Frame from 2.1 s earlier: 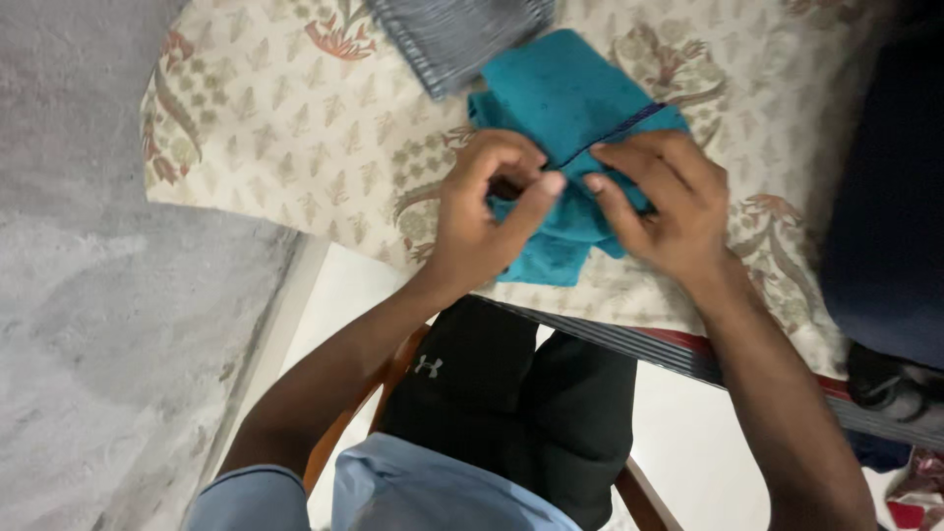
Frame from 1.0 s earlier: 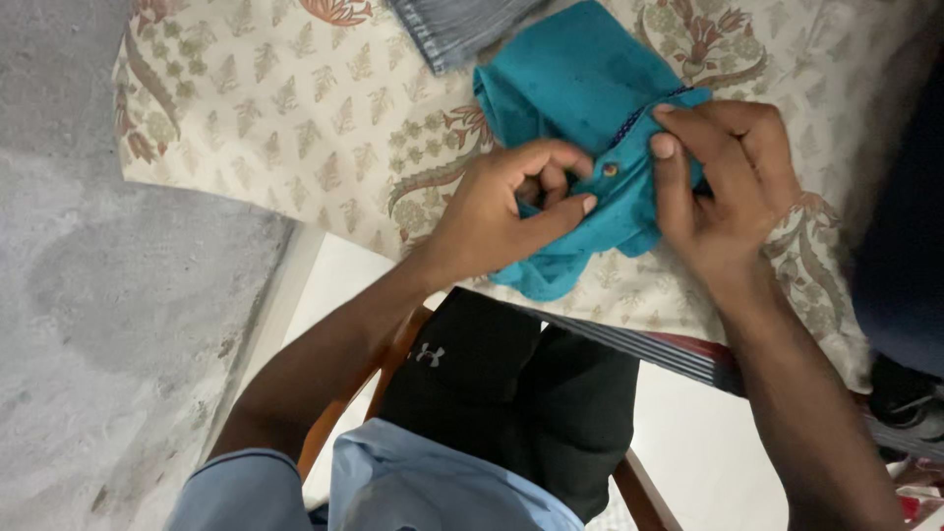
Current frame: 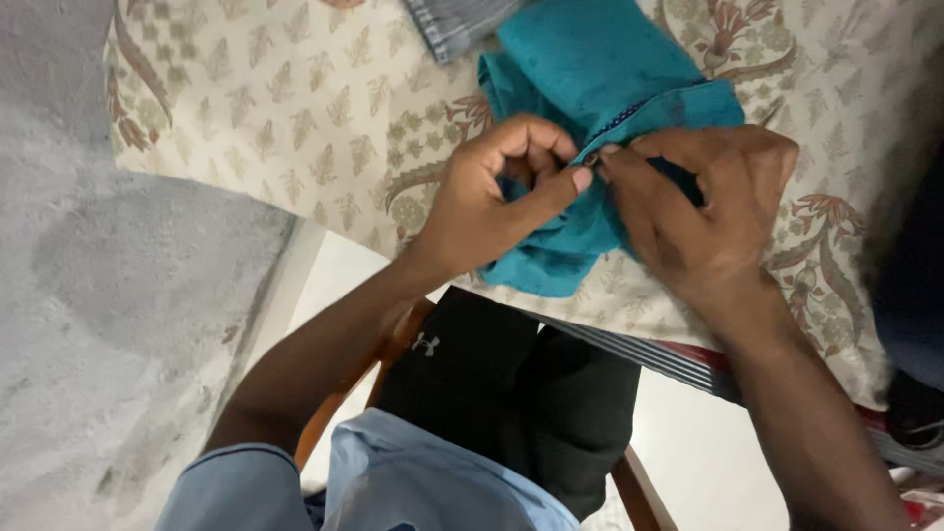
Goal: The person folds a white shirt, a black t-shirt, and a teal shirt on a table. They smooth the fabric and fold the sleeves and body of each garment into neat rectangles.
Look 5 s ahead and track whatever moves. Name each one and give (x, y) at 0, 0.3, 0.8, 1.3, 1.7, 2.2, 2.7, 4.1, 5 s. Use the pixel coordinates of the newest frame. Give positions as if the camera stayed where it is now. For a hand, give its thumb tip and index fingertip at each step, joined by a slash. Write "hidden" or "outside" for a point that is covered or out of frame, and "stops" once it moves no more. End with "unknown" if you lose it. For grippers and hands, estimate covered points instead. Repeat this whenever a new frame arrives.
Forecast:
teal button-up shirt: (602, 118) (607, 113) (609, 115) (618, 109) (625, 109) (613, 111) (597, 133) (760, 14) (660, 57)
left hand: (581, 177)/(574, 162) (582, 180)/(585, 157) (588, 188)/(588, 172) (594, 190)/(596, 169) (591, 190)/(600, 172) (590, 186)/(595, 169) (546, 165)/(542, 151) (573, 157)/(559, 117) (591, 173)/(593, 129)
right hand: (607, 166)/(611, 158) (601, 181)/(615, 156) (615, 177)/(630, 173) (616, 182)/(629, 172) (617, 180)/(633, 170) (625, 182)/(627, 176) (657, 133)/(660, 129) outside (638, 119)/(658, 62)

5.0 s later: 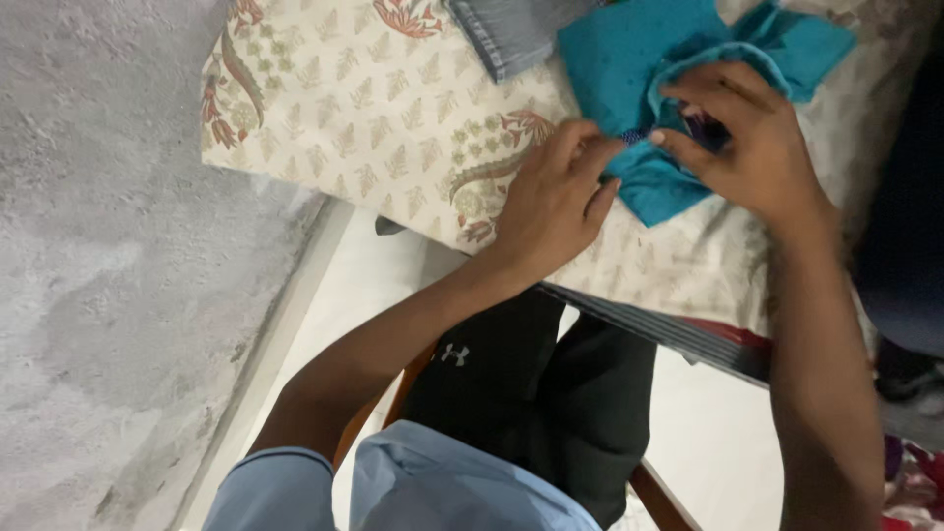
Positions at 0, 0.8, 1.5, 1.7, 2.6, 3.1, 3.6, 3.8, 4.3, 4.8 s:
teal button-up shirt: (671, 91) (671, 102) (688, 90) (670, 114) (572, 96) (581, 109) (565, 94) (567, 98) (590, 100) (567, 102)
left hand: (617, 185)/(620, 148) (619, 193)/(613, 174) (606, 211)/(612, 127) (586, 199)/(594, 153) (435, 73)/(371, 25) (499, 126)/(494, 53) (582, 162)/(603, 129) (578, 142)/(585, 121) (524, 101)/(479, 44) (614, 195)/(628, 169)
right hand: (652, 142)/(668, 96) (751, 98)/(762, 77) (671, 190)/(652, 170) (810, 100)/(771, 109) (683, 128)/(697, 107) (642, 158)/(656, 112) (611, 211)/(615, 176) (653, 183)/(656, 151) (628, 193)/(631, 157) (668, 165)/(648, 140)

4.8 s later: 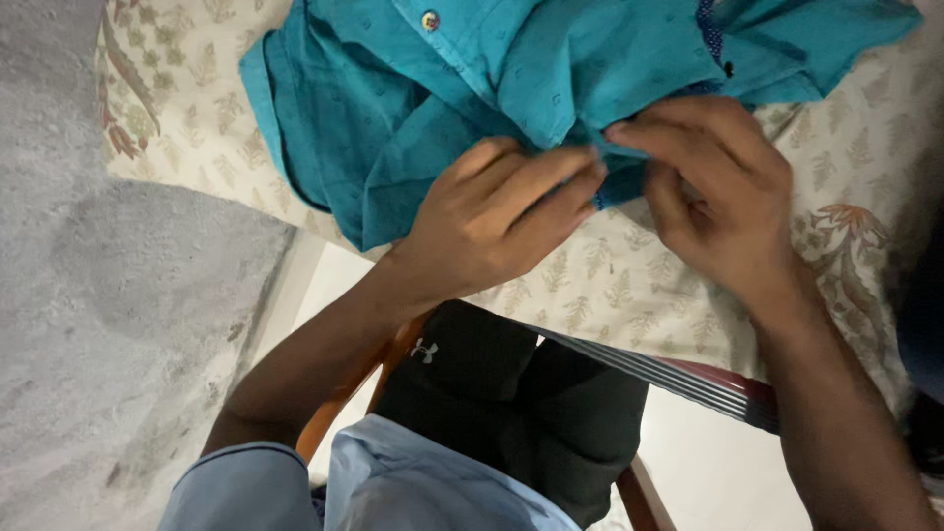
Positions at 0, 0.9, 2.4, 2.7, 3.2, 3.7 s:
teal button-up shirt: (524, 81) (526, 67) (548, 74) (540, 78) (540, 77) (536, 61)
left hand: (580, 198)/(592, 170) (569, 184)/(575, 154) (561, 171)/(558, 152) (561, 174)/(560, 153) (561, 179)/(555, 159) (558, 178)/(558, 151)
right hand: (657, 156)/(624, 131) (606, 167)/(610, 130) (620, 159)/(613, 145) (621, 156)/(619, 135) (586, 188)/(582, 156) (589, 185)/(587, 162)

